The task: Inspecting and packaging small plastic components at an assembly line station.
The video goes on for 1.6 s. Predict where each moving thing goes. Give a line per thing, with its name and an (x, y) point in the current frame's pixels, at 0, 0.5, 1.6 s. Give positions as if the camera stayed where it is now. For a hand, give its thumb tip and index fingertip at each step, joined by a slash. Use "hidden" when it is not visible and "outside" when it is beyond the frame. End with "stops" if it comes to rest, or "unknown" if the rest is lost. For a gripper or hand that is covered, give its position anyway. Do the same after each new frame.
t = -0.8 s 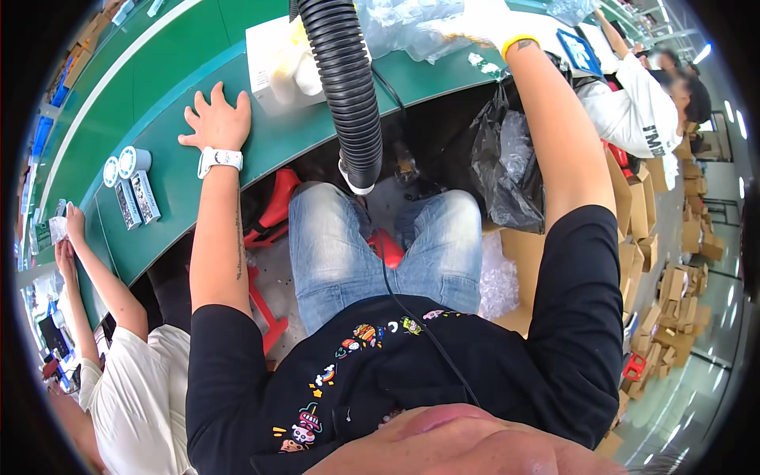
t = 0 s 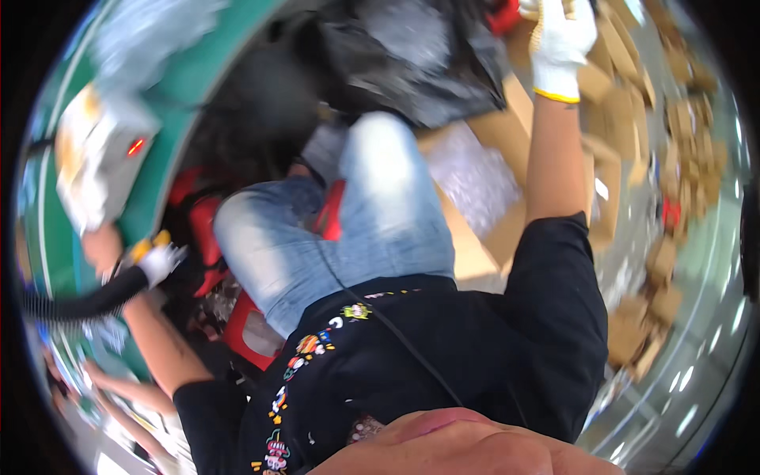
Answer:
left hand: (115, 212)/(100, 207) (79, 261)/(69, 253) (70, 265)/(63, 263)
right hand: outside (481, 169)/(485, 171) (458, 181)/(462, 170)

